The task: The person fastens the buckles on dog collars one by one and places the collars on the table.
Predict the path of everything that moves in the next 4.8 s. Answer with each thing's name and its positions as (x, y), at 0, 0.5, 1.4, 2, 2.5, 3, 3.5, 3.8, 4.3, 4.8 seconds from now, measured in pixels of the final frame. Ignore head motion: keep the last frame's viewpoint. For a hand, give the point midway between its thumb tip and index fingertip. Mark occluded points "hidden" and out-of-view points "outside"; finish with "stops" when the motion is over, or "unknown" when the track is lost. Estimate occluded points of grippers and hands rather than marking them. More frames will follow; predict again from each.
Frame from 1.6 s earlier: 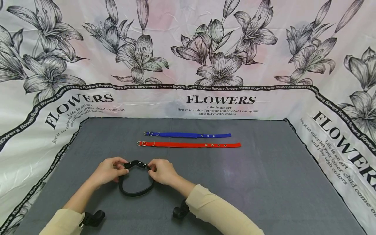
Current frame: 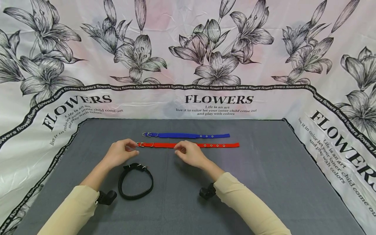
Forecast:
left hand: (141, 148) (153, 142) (161, 144) (161, 143) (161, 145) (160, 146) (158, 145) (157, 143) (154, 144) (149, 144)
right hand: (178, 150) (197, 143) (218, 141) (223, 143) (224, 145) (224, 146) (224, 144) (224, 143) (225, 143) (228, 143)

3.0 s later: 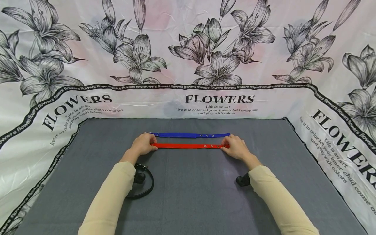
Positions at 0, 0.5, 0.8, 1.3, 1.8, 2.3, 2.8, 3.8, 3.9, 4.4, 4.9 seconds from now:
red dog collar: (187, 146) (187, 145) (187, 142) (187, 143) (186, 142) (186, 141) (186, 145) (187, 156) (187, 157) (187, 163) (189, 169)
left hand: (160, 146) (158, 145) (158, 143) (154, 144) (149, 144) (148, 141) (150, 136) (157, 125) (157, 124) (157, 122) (165, 126)
right hand: (225, 146) (224, 145) (224, 143) (226, 143) (228, 144) (230, 142) (225, 137) (219, 127) (220, 126) (215, 128) (210, 132)

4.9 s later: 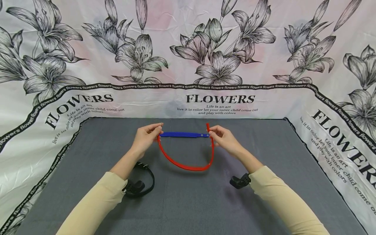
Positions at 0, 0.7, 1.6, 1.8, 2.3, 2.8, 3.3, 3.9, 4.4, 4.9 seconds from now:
left hand: (166, 125) (179, 130) (190, 136) stops
right hand: (210, 132) (203, 138) (197, 141) stops

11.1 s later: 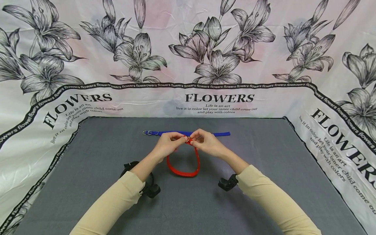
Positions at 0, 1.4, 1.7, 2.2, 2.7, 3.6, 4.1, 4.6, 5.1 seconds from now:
left hand: (190, 138) (182, 130) (183, 130) (185, 131) (188, 136) (184, 131) (183, 130) (183, 131) (185, 133)

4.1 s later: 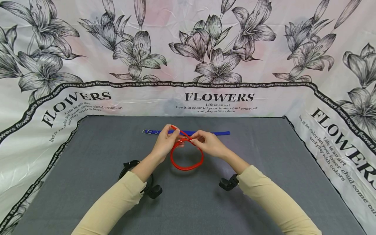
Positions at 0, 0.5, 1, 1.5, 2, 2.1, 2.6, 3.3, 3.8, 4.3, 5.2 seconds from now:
left hand: (183, 130) (183, 131) (185, 133) (190, 140) (191, 140) (191, 140) (192, 140) (190, 137) (189, 138) (189, 136) (189, 134)

